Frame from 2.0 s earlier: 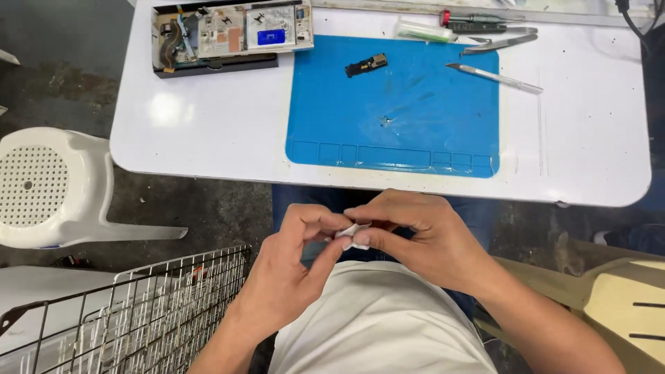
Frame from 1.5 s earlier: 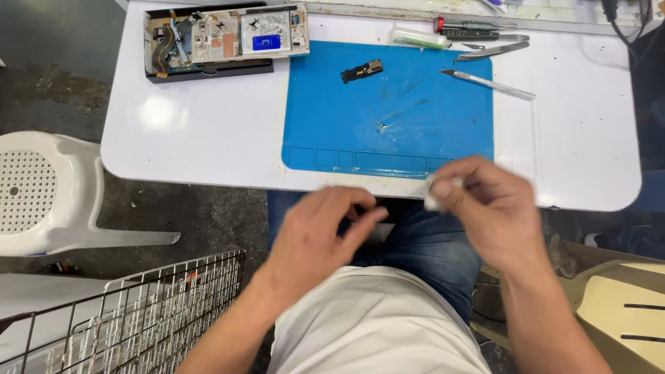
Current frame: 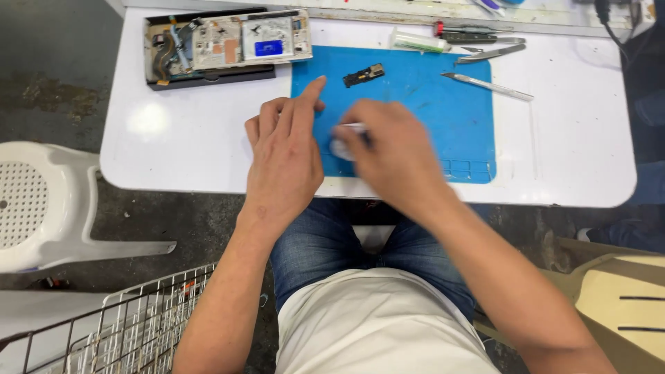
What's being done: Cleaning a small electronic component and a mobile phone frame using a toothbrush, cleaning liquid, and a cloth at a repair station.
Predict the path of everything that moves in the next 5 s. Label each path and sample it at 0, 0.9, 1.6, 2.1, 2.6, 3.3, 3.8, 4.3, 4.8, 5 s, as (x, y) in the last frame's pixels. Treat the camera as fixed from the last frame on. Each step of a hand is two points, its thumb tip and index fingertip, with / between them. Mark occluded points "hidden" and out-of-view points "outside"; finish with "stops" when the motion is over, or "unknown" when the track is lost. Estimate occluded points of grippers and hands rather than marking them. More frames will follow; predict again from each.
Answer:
small white cloth: (346, 140) (447, 125) (426, 121) (364, 120) (463, 117) (440, 107) (432, 93) (405, 97) (521, 120) (475, 146)
left hand: (299, 136)/(318, 83) (303, 135)/(317, 82) (301, 131)/(317, 82) (304, 127)/(321, 83) (301, 139)/(321, 84) (326, 133)/(317, 84) (314, 132)/(316, 84) (314, 133)/(320, 88) (397, 172)/(385, 139) (457, 222)/(451, 175)
right hand: (344, 126)/(348, 129) (452, 112)/(460, 117) (432, 110)/(444, 118) (369, 102)/(378, 105) (465, 99)/(478, 106) (447, 94)/(459, 96) (438, 78)/(452, 79) (406, 82)/(418, 82) (512, 109)/(515, 109) (480, 144)/(466, 139)

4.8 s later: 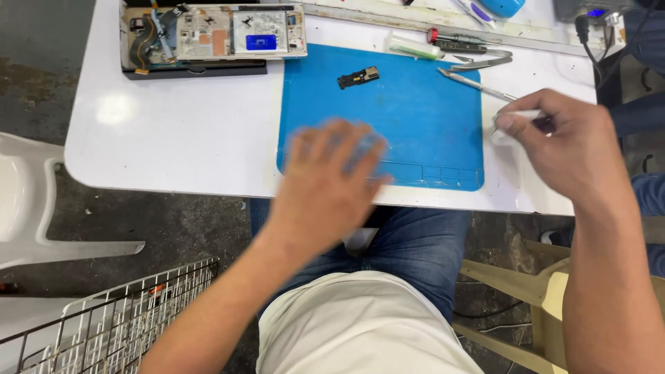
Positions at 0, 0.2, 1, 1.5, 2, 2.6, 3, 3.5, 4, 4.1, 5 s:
small white cloth: (509, 127) (466, 150) (433, 107) (458, 58) (415, 99) (453, 62) (401, 90) (417, 88) (382, 71) (384, 63) outside
small black electronic component: (359, 78) (359, 78) (359, 78) (359, 78) (359, 78) (359, 78) (359, 78) (359, 78) (357, 69) (356, 67) (368, 65)
left hand: (392, 173)/(381, 140) (447, 224)/(444, 178) (449, 213)/(444, 175) (444, 214)/(443, 177) (439, 209)/(440, 176) (440, 216)/(440, 177) (436, 212)/(439, 175) (441, 222)/(434, 181) (401, 205)/(397, 171) (401, 207)/(397, 173) (381, 55)/(349, 51)
right hand: (502, 115)/(504, 115) (472, 149)/(459, 143) (432, 102)/(441, 107) (447, 59)/(453, 64) (418, 87)/(425, 95) (446, 59)/(451, 61) (408, 74)/(415, 85) (413, 78)/(422, 85) (393, 58)/(395, 63) (400, 50)/(398, 50) outside

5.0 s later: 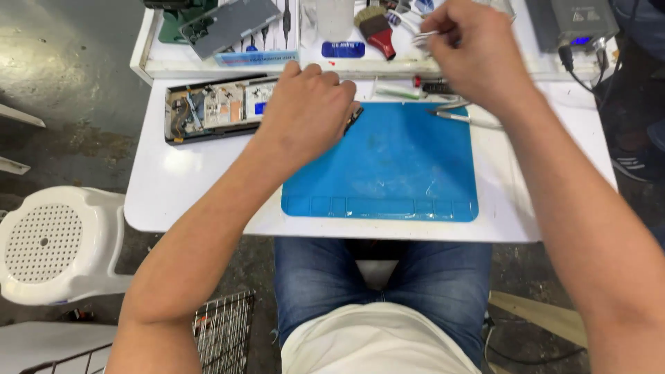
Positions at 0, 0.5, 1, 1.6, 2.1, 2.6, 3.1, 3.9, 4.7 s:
small white cloth: (426, 36) (399, 11) (405, 33) (405, 33) (405, 33) (405, 33) hidden hidden hidden
small black electronic component: (353, 117) (359, 110) (375, 114) (400, 71) (395, 102) (394, 121) (391, 122) (389, 129) (385, 136)
silver craft knife: (468, 119) (468, 119) (468, 119) (468, 119) (468, 119) (457, 122) (435, 127) (437, 129) (440, 132)
left hand: (361, 110)/(335, 109) (359, 110)/(350, 104) (377, 117)/(384, 103) (406, 73)/(412, 53) (395, 102)/(408, 71) (393, 126)/(403, 102) (391, 123)/(399, 103) (391, 127)/(389, 120) (392, 142)/(392, 132)
right hand: (429, 40)/(427, 38) (427, 5)/(415, 17) (446, 33)/(457, 52) (420, 82)/(422, 61) (484, 54)/(489, 77) (464, 133)/(470, 130) (428, 133)/(431, 131) stops

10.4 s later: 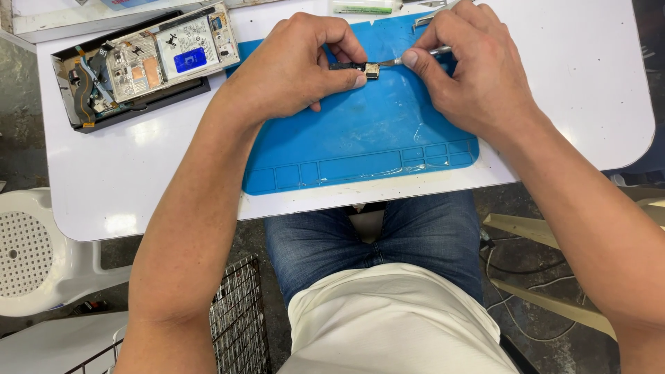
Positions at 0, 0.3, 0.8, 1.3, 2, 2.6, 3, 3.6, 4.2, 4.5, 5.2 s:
right hand: (410, 52)/(425, 50) (405, 58)/(421, 56) (409, 55)/(423, 55) (405, 54)/(419, 58) (406, 55)/(417, 56) (402, 57)/(416, 58) (403, 57)/(417, 59) (399, 59)/(413, 61) (399, 52)/(414, 55) (395, 58)/(410, 61) (397, 60)/(409, 62)

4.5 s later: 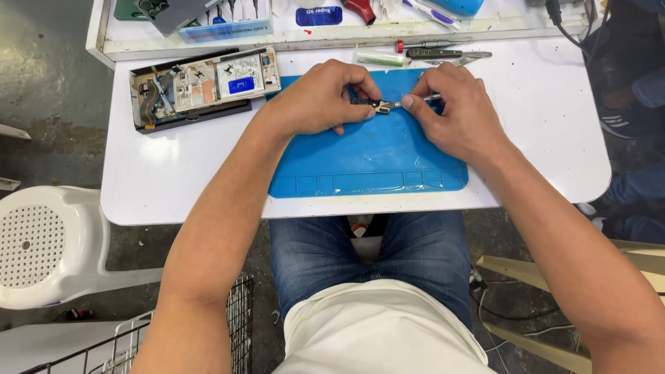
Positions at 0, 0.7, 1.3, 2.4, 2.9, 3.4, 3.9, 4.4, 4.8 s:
small black electronic component: (373, 105) (372, 105) (372, 104) (372, 105) (370, 105) (370, 105) (371, 104) (369, 120) (370, 114)
silver craft knife: (427, 99) (426, 100) (425, 100) (425, 99) (425, 97) (425, 97) (428, 91) (442, 83) (418, 106)
left hand: (375, 112)/(380, 102) (374, 112)/(379, 102) (374, 113)/(380, 103) (375, 112)/(379, 103) (374, 111)/(379, 102) (375, 114)/(378, 104) (372, 113)/(394, 76) (374, 107)/(384, 104) (366, 139)/(377, 104)
right hand: (404, 99)/(415, 102) (405, 100)/(414, 103) (404, 98)/(415, 103) (405, 97)/(415, 102) (405, 94)/(417, 100) (404, 95)/(415, 99) (413, 86)/(422, 91) (427, 75)/(434, 83) (401, 107)/(410, 106)

